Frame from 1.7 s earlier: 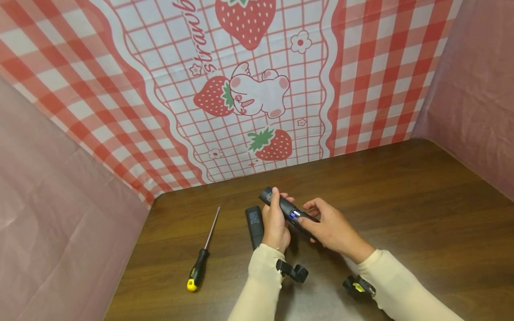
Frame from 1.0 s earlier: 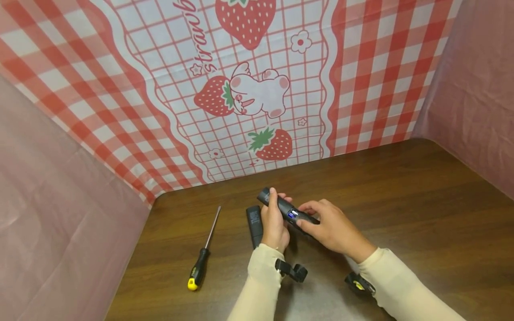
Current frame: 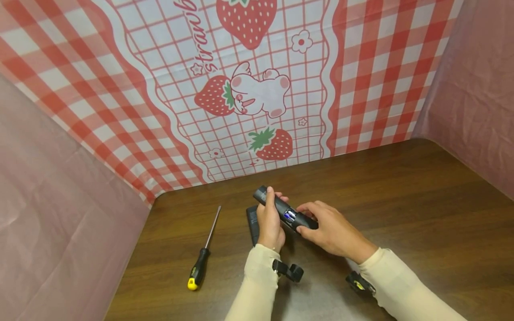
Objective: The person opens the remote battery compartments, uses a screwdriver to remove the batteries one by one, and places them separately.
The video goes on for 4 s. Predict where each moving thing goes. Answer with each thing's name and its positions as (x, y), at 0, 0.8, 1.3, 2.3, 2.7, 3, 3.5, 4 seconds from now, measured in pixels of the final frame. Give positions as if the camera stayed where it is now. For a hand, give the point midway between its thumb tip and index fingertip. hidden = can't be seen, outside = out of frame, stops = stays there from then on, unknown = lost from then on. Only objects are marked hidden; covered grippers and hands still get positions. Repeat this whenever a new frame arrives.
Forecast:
black battery cover: (307, 223) (308, 220) (310, 221) (315, 217) (319, 215) (320, 215) (325, 215) (329, 218)
right hand: (302, 219) (304, 217) (305, 215) (313, 210) (318, 209) (319, 210) (323, 211) (329, 215)

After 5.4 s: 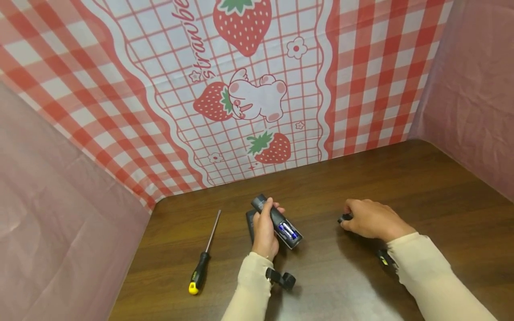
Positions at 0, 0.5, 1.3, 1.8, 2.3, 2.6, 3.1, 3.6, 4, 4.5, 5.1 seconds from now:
black remote control: (277, 221) (279, 222) (280, 224) (281, 225) (282, 226) (283, 226) (283, 227) (286, 227) (289, 229) (293, 228) (298, 230)
black battery cover: (346, 220) (347, 220) (350, 224) (353, 231) (361, 233) stops
left hand: (279, 200) (280, 201) (281, 202) (282, 203) (283, 204) (284, 204) (285, 204) (287, 205) (291, 206) (296, 205) (304, 206)
right hand: (348, 221) (350, 219) (351, 218) (352, 218) (352, 213) (349, 210) (342, 206) (332, 209) (323, 209) (314, 217) (311, 221)

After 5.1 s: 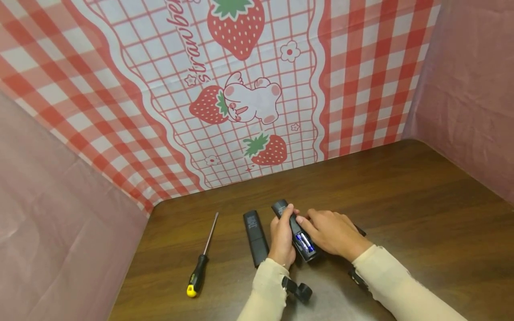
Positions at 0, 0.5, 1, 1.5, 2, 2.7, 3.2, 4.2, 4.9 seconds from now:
black remote control: (295, 230) (297, 231) (297, 230) (299, 225) (299, 223) (300, 222) stops
left hand: (300, 207) (304, 207) (301, 203) (291, 202) (291, 199) (296, 201) (297, 204) (295, 205) (288, 208)
right hand: (307, 221) (307, 221) (305, 219) (302, 213) (300, 212) (299, 208) (299, 214) stops

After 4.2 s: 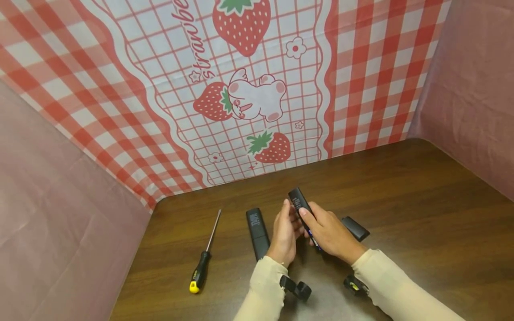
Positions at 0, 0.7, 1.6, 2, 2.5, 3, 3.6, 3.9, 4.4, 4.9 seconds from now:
left hand: (299, 204) (292, 207) (273, 212) (265, 217) (255, 225) (246, 230) (235, 236) (229, 239) (217, 240) (212, 244)

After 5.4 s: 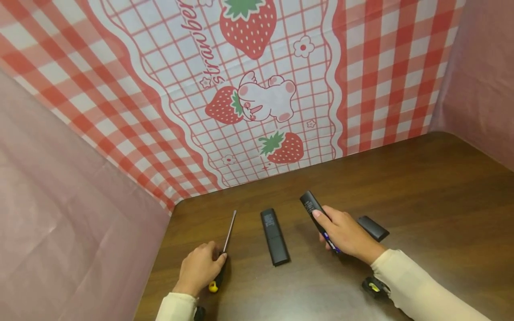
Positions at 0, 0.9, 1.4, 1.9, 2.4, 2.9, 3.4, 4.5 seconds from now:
black remote control: (320, 222) (324, 219) (324, 219) (325, 219) (327, 217) (330, 215) (332, 214) (334, 211)
black and yellow screwdriver: (223, 253) (224, 253) (222, 253) (222, 253) (221, 252) (222, 248) (233, 245) (254, 249)
left hand: (228, 254) (233, 253) (231, 253) (229, 255) (228, 253) (229, 250) (239, 247) (259, 252)
right hand: (318, 217) (321, 212) (322, 212) (323, 212) (325, 210) (328, 206) (330, 205) (334, 204)

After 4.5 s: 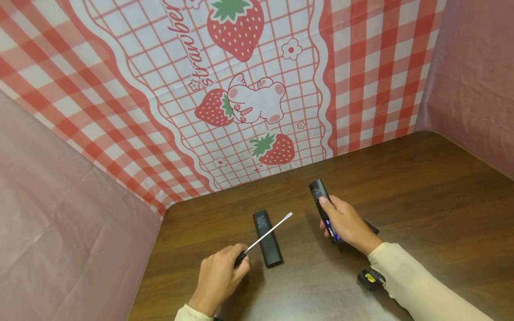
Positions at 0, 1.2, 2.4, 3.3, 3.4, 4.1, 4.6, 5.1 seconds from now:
black and yellow screwdriver: (246, 251) (258, 249) (273, 251) (273, 252) (273, 252) (276, 252) (279, 252) (280, 250)
left hand: (251, 254) (267, 247) (281, 250) (282, 254) (283, 254) (286, 251) (288, 251) (291, 250)

